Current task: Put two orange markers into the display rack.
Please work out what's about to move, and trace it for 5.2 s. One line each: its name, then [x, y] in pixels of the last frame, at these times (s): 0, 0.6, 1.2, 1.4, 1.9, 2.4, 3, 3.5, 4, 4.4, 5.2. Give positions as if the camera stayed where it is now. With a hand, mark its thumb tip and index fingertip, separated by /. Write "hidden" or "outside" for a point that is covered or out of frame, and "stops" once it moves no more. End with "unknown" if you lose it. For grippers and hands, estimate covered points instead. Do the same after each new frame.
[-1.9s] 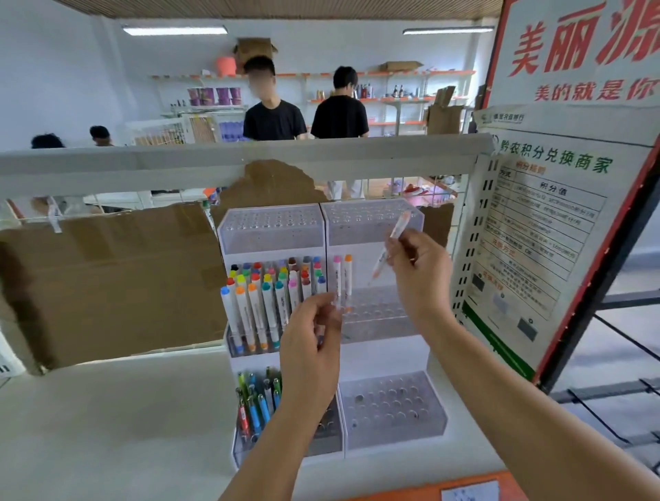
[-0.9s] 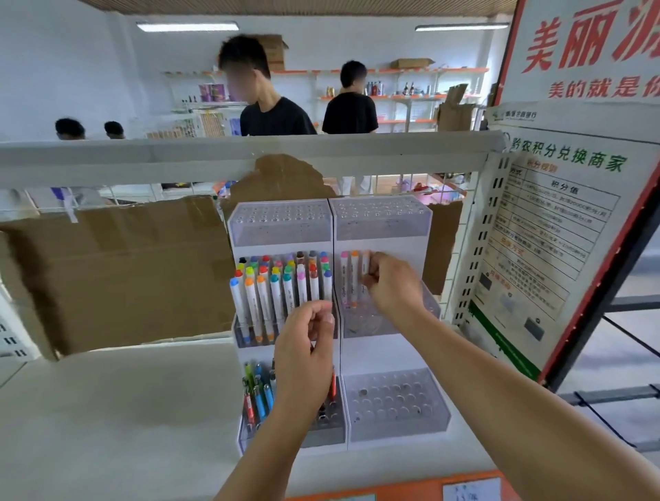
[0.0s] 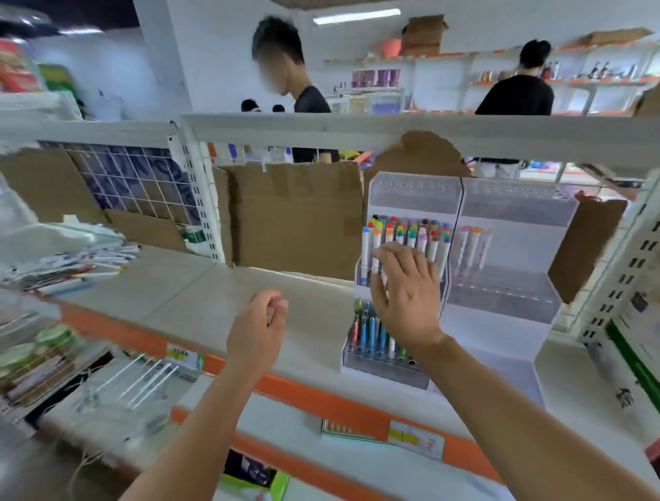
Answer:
white marker with yellow cap: hidden hidden [95, 276] [95, 276] [95, 276] [95, 276] [90, 257] [121, 242] [154, 259] [188, 289] [358, 437]
white marker with red cap: hidden hidden [60, 284] [60, 284] [60, 284] [60, 284] [72, 261] [81, 243] [126, 252] [169, 272] [282, 332]
left hand: [281, 299]/[280, 293] [97, 340]/[89, 324] [0, 339]/outside outside [18, 292]/[20, 286] [47, 283]/[60, 279] [51, 266]/[57, 266] [69, 250]/[78, 253] [117, 258]/[121, 259] [157, 278]/[160, 277] [271, 347]/[266, 347]
right hand: [378, 272]/[376, 256] [142, 316]/[160, 280] [37, 307]/[57, 280] [35, 288]/[52, 263] [77, 270]/[82, 263] [102, 271]/[104, 269] [97, 243]/[102, 239] [117, 238]/[123, 241] [153, 273]/[153, 264] [185, 300]/[189, 301] [348, 456]/[347, 457]

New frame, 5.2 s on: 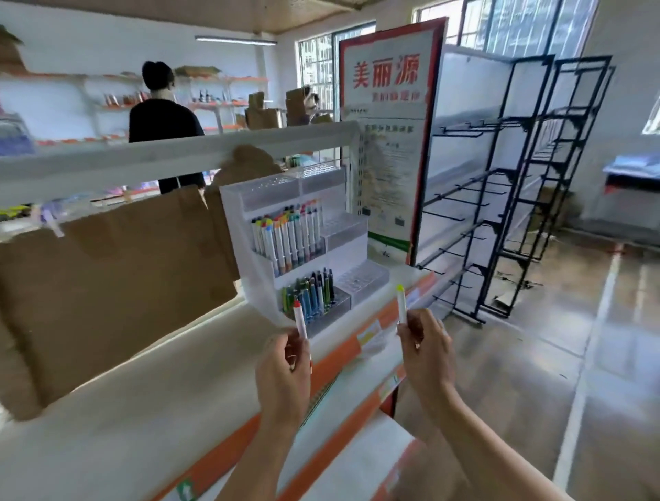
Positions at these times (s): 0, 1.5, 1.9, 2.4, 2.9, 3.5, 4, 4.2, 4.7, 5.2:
white marker with yellow cap: [402, 308] [332, 197] [328, 206] stops
white marker with red cap: [300, 323] [334, 218] [336, 217] [337, 216] [335, 211] [347, 184] [337, 203] stops
left hand: [305, 338]/[308, 338] [334, 228]/[336, 227] [336, 227]/[338, 224] [336, 227]/[337, 222] [336, 222]/[334, 220] [338, 218]/[332, 212] [336, 221]/[334, 214] [335, 223]/[334, 215] [328, 235]/[326, 226] [314, 271]/[309, 265]
right hand: [401, 327]/[404, 324] [329, 203]/[335, 202] [330, 211]/[329, 211] [327, 202]/[325, 208] [332, 200]/[337, 205] [341, 182]/[343, 187] [332, 200]/[334, 201] [330, 203]/[331, 203] [334, 211]/[335, 207] [334, 242]/[328, 239]

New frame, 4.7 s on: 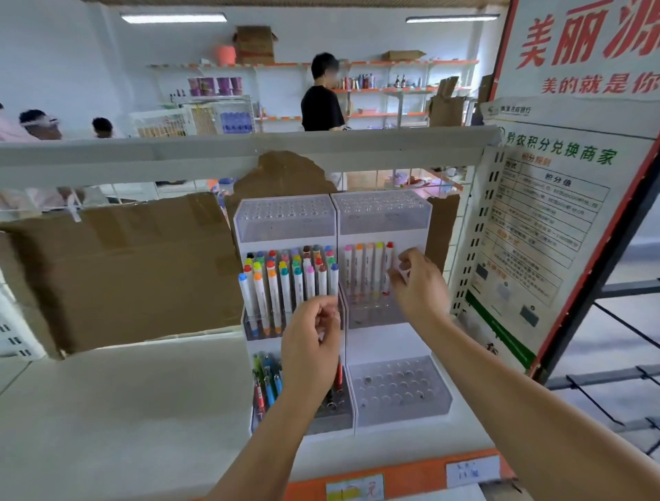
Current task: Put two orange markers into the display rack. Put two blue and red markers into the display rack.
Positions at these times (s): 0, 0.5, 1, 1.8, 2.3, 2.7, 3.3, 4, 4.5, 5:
left hand: [337, 313]/[340, 298] [269, 370]/[272, 355] outside outside outside outside outside outside outside outside
right hand: [391, 268]/[398, 261] [331, 332]/[328, 323] [87, 473]/[103, 412] outside outside outside outside outside outside outside

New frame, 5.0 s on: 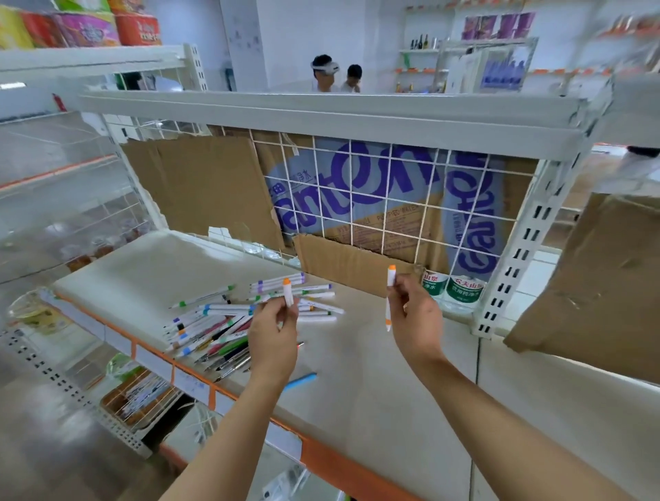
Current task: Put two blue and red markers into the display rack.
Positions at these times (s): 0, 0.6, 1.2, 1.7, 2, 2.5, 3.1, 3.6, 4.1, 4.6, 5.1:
white marker with orange cap: [390, 296] [491, 347] outside hidden hidden hidden hidden hidden hidden hidden hidden
white marker with orange cap: [290, 301] [343, 308] [586, 436] hidden hidden hidden hidden hidden hidden hidden hidden
left hand: [294, 301]/[300, 305] [345, 308]/[353, 305] [603, 441]/[624, 446] unknown
right hand: [392, 287]/[389, 290] [493, 340]/[489, 344] outside unknown

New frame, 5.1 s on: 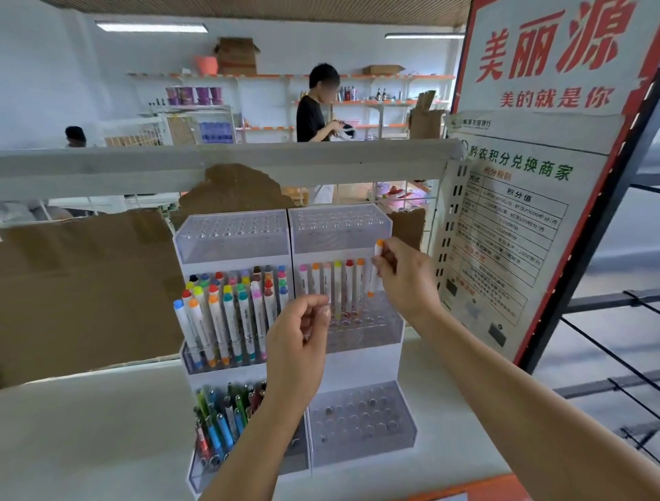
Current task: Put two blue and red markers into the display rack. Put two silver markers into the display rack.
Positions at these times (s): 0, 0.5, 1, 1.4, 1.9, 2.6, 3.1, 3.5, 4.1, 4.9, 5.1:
white marker with orange cap: [375, 269] [371, 282] stops
left hand: [327, 307]/[331, 296] [333, 312]/[337, 304] [299, 341]/[305, 333] [175, 402]/[183, 390] outside outside outside outside outside outside outside
right hand: [376, 254]/[378, 264] [369, 272]/[369, 278] [365, 274]/[369, 262] [234, 345]/[230, 337] outside outside outside outside outside outside outside

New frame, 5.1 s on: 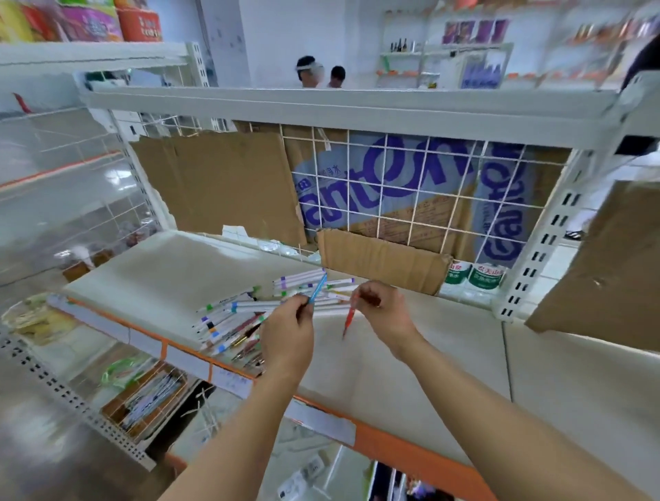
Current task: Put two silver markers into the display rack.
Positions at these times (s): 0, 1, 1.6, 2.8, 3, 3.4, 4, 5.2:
slim blue pen: [317, 290] [584, 408] outside outside outside outside outside outside
slim red pen: [350, 316] outside hidden outside outside outside stops
left hand: [305, 302]/[309, 303] [570, 423]/[569, 423] outside outside outside outside outside outside
right hand: [350, 303]/[350, 303] outside unknown

